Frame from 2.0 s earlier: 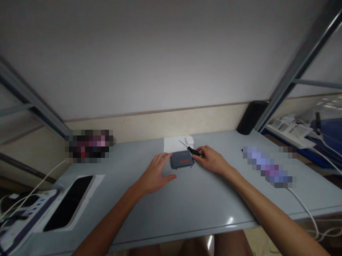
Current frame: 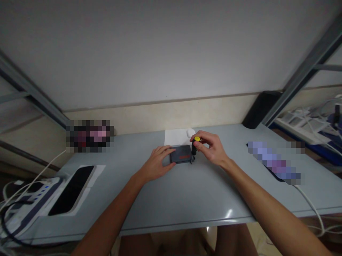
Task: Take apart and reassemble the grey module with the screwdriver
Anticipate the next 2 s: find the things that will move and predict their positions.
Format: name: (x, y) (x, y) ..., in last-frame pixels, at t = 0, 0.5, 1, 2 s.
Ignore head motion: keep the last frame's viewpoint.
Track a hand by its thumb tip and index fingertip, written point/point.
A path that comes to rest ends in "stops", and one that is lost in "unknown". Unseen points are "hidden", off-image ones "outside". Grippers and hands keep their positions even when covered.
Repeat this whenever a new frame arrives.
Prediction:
black and yellow screwdriver: (194, 148) (197, 138) (202, 131) (183, 147)
left hand: (174, 162)/(177, 151) (181, 162)/(182, 154) (174, 141)/(174, 144) (156, 146)/(158, 147)
right hand: (192, 141)/(192, 144) (203, 130)/(197, 132) (208, 123)/(204, 124) (188, 139)/(183, 140)

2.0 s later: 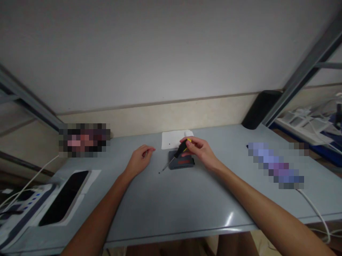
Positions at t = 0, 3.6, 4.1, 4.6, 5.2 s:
black and yellow screwdriver: (179, 151) (198, 132) (196, 134) (196, 138) (186, 143)
grey module cover with red label: (181, 160) (181, 160) (181, 160) (181, 160) (167, 168)
right hand: (185, 142)/(180, 143) (205, 124)/(202, 125) (201, 127)/(200, 127) (197, 130)/(196, 132) (189, 136)/(188, 136)

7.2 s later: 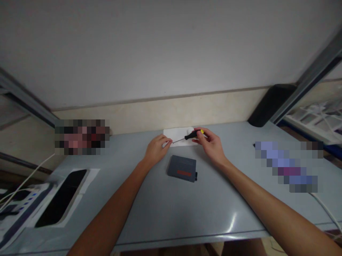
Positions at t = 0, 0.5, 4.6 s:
grey module cover with red label: (182, 169) (182, 169) (188, 159)
left hand: (171, 142)/(172, 143) (171, 143)/(172, 144) (188, 173)/(183, 157)

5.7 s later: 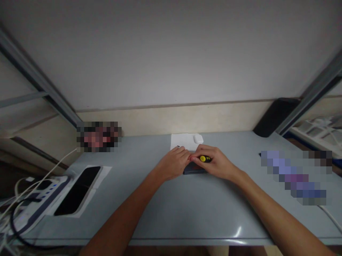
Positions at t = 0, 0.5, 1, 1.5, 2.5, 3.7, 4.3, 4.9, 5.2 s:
black and yellow screwdriver: (205, 159) (207, 158) (216, 154) (221, 151) (219, 151) (217, 149) (217, 150) (199, 166) (199, 166)
grey module cover with red label: (193, 166) (195, 163) (207, 163) (213, 162) (213, 162) (211, 162) (211, 161) (215, 155) (215, 155)
left hand: (190, 160)/(189, 162) (191, 163)/(193, 154) (186, 166)/(192, 157) (182, 161)/(189, 160) (195, 175)/(195, 159) (194, 175)/(196, 161) (195, 175)/(196, 163) (193, 173)/(187, 163) (187, 171)/(186, 158)
right hand: (192, 160)/(191, 164) (197, 166)/(193, 154) (209, 165)/(203, 153) (213, 158)/(208, 154) (212, 158)/(213, 157) (207, 150)/(215, 155) (210, 151)/(207, 152) (189, 178)/(190, 166) (194, 173)/(189, 162)

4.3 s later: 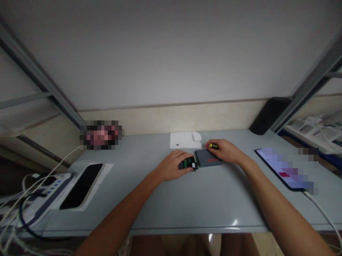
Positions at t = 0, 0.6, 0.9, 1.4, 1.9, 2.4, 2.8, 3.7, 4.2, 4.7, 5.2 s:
black and yellow screwdriver: (214, 146) (196, 162) (197, 162) (198, 160) (207, 147) (195, 141) (195, 143) (192, 145) stops
grey module cover with red label: (208, 157) (217, 156) stops
left hand: (193, 171)/(194, 159) (191, 168)/(186, 159) (185, 167)/(184, 155) (180, 164)/(180, 159) stops
right hand: (208, 148)/(205, 149) (187, 173)/(188, 162) (192, 169)/(188, 159) (193, 167)/(187, 156) (197, 144)/(193, 145) (198, 127)/(196, 139) (195, 130)/(194, 141) (192, 134)/(192, 143) stops

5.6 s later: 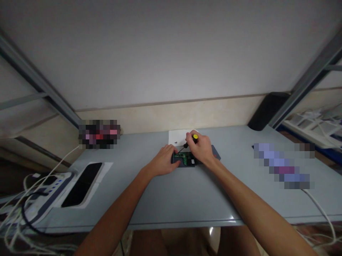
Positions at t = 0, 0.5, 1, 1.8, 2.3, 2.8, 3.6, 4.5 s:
black and yellow screwdriver: (187, 144) (187, 145) (185, 140) (178, 138) (180, 137) (181, 139) stops
right hand: (187, 133)/(188, 142) (187, 134)/(189, 142) (183, 133)/(183, 132) (172, 133)/(172, 129) (176, 132)/(176, 128) (178, 133)/(178, 130) (180, 133)/(180, 131) (180, 133)/(181, 132)

